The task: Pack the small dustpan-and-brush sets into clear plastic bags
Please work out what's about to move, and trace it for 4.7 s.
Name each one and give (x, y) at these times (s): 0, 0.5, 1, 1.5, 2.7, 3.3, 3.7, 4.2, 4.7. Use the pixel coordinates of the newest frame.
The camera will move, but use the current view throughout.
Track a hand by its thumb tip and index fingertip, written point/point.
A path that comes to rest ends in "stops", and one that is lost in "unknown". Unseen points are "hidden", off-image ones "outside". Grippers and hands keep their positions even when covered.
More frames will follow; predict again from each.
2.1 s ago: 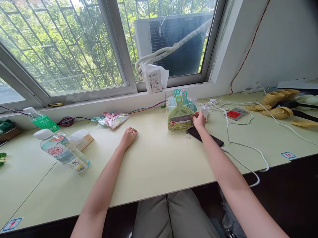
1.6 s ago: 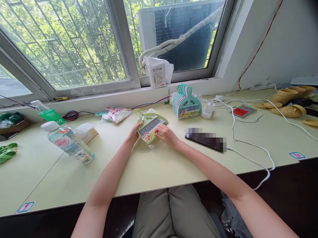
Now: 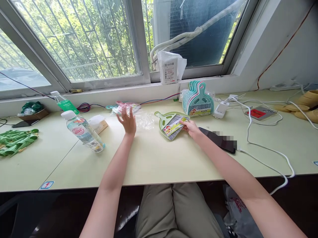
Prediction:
green dustpan: (171, 123) (158, 121) (156, 120) (169, 128) (175, 140) (165, 138) (156, 126) (157, 126) hidden
green brush with grey bristles: (172, 124) (157, 124) (156, 122) (169, 130) (189, 127) (191, 134) (192, 137) (195, 135) (168, 132)
yellow-green label card: (176, 126) (184, 123) (188, 126) stops
black smartphone: (219, 140) (219, 140) (229, 136) (273, 128) stops
left hand: (138, 116)/(131, 109) (149, 118)/(151, 121) (147, 117)/(150, 121) (159, 120)/(163, 123) (152, 121)/(153, 126) (159, 129)/(160, 127) (147, 125)/(149, 120) (148, 125)/(150, 120) unknown
right hand: (179, 122)/(182, 121) (182, 118)/(189, 106) (219, 133)/(221, 121) (162, 123)/(162, 120) (189, 120)/(189, 121) (185, 121)/(187, 120) (186, 126)/(187, 127) (191, 127)/(191, 125) (173, 121)/(171, 119)

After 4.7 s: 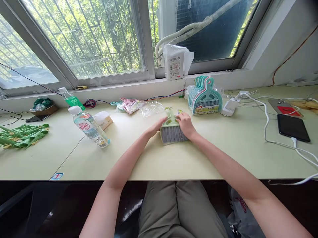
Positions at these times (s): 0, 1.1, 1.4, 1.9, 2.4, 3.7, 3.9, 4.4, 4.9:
green dustpan: hidden (170, 133) (161, 121) (157, 117) (157, 118) (175, 117) (174, 117) (174, 117) (173, 122)
green brush with grey bristles: (172, 130) (170, 134) (160, 123) (157, 118) (158, 119) (176, 119) (174, 119) (175, 119) (174, 124)
yellow-green label card: (194, 123) (194, 123) (194, 123) (178, 109) (176, 126) (174, 122) (174, 123) (178, 121) (177, 124)
clear plastic bag: (152, 109) (152, 109) (152, 109) (152, 109) (152, 109) (152, 109) (152, 109) (152, 109) (152, 117)
right hand: (178, 118)/(175, 116) (183, 115)/(180, 112) (182, 120)/(180, 118) (174, 116)/(174, 115) (174, 126)/(172, 124) (176, 124)/(181, 120) (177, 124)/(181, 120) (179, 123)/(181, 120) (178, 126)/(180, 122)

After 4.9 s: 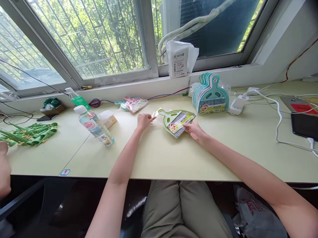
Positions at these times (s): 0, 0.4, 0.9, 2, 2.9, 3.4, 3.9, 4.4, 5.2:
green dustpan: (176, 121) (174, 123) (178, 122) (181, 112) (185, 111) (190, 106) (184, 110) (182, 111) (181, 114)
green brush with grey bristles: (177, 122) (175, 123) (179, 124) (182, 114) (186, 114) (192, 108) (186, 112) (183, 114) (181, 117)
yellow-green label card: (181, 122) (180, 123) (184, 123) (190, 115) (186, 117) (191, 107) (185, 112) (182, 112) (181, 117)
clear plastic bag: (156, 116) (157, 116) hidden (174, 104) (181, 105) (190, 105) (185, 109) (182, 113) (181, 114)
right hand: (182, 125)/(184, 120) (182, 125)/(182, 121) (186, 124)/(185, 120) (189, 116)/(194, 116) (184, 118)/(185, 113) (190, 109)/(196, 107) (185, 115)/(187, 113) (188, 119)/(189, 111) (187, 116)/(188, 116)

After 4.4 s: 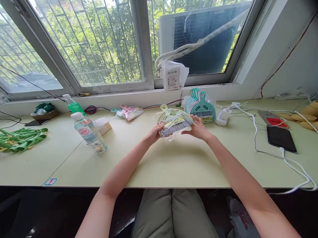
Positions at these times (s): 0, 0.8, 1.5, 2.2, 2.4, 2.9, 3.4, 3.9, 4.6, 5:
green dustpan: (175, 121) (174, 123) (173, 125) (169, 124) (170, 124) (164, 125) (167, 126) (174, 124) (132, 114) (132, 114)
green brush with grey bristles: (175, 124) (174, 126) (172, 128) (169, 127) (170, 126) (165, 126) (168, 127) (175, 126) (134, 116) (134, 116)
yellow-green label card: (174, 122) (173, 126) (172, 131) (169, 126) (170, 125) (165, 125) (168, 126) (175, 126) (133, 115) (133, 115)
clear plastic bag: (174, 123) (173, 124) (172, 124) (168, 125) (169, 125) (165, 125) (167, 126) (174, 124) (132, 115) (132, 115)
teal dustpan: (203, 109) (203, 109) (203, 109) (203, 109) (203, 109) (203, 109) (203, 109) (203, 109) (200, 110) (183, 122)
teal brush with blue-grey bristles: (203, 112) (203, 112) (203, 112) (203, 112) (203, 112) (203, 112) (203, 112) (203, 112) (200, 112) (183, 124)
yellow-green label card: (206, 119) (206, 119) (206, 119) (206, 119) (206, 119) (206, 119) (206, 119) (206, 119) (199, 119) (185, 129)
clear plastic bag: (203, 110) (203, 110) (203, 110) (203, 110) (203, 110) (203, 110) (203, 110) (203, 110) (200, 110) (183, 123)
right hand: (179, 129)/(181, 121) (179, 126)/(180, 125) (180, 124)/(182, 120) (176, 129)/(176, 119) (178, 129)/(179, 119) (178, 130)/(176, 125) (179, 127)/(182, 128) (183, 124)/(184, 121) (211, 113)/(215, 110) (194, 119)/(195, 119)

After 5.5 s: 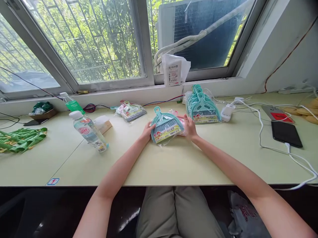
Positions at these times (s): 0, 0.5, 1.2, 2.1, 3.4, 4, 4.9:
teal dustpan: (165, 126) (161, 127) (161, 128) (160, 124) (171, 130) (165, 127) (158, 132)
teal brush with blue-grey bristles: (165, 128) (161, 128) (161, 130) (160, 125) (172, 132) (166, 128) (177, 125)
yellow-green label card: (166, 134) (162, 135) (163, 135) (164, 131) (179, 127) (177, 123) (176, 119)
clear plastic bag: (165, 129) (162, 129) (161, 129) (159, 124) (135, 128) (129, 122) (129, 122)
bagged pink dustpan-and-brush set: (180, 123) (182, 117) (205, 113) (212, 125) stops
left hand: (158, 124)/(155, 123) (151, 121)/(149, 121) (152, 124)/(151, 122) (150, 122)/(151, 119) (130, 121)/(123, 117) (157, 128)/(149, 123) (151, 128)/(152, 123)
right hand: (184, 115)/(179, 115) (190, 117)/(195, 107) (195, 122)/(193, 113) (164, 134)/(163, 138) (181, 129)/(183, 126) (177, 125)/(178, 123) (166, 118)/(167, 125)

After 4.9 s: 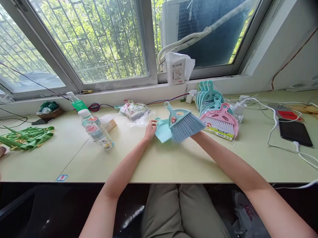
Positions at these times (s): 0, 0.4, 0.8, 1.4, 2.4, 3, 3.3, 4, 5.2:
teal dustpan: (163, 130) (154, 134) (159, 136) (177, 129) (173, 141) (167, 138) (155, 128) (158, 128) (167, 130)
teal brush with blue-grey bristles: (183, 123) (183, 130) (186, 136) (176, 127) (173, 143) (167, 140) (156, 130) (159, 130) (168, 133)
yellow-green label card: (182, 117) (181, 115) (181, 115) (181, 115) (181, 115) (189, 134) (209, 163) (186, 124) (169, 124)
left hand: (156, 126)/(157, 121) (148, 124)/(149, 123) (150, 128)/(148, 132) (171, 135)/(170, 140) (163, 127)/(152, 120) (161, 127)/(160, 124) (146, 120)/(144, 116) (151, 123)/(149, 120) (165, 132)/(163, 124)
right hand: (172, 116)/(173, 124) (185, 122)/(185, 123) (181, 129)/(186, 129) (173, 129)/(171, 128) (172, 125)/(169, 127) (174, 125)/(175, 124) (176, 127)/(174, 123) (185, 128)/(189, 127) unknown

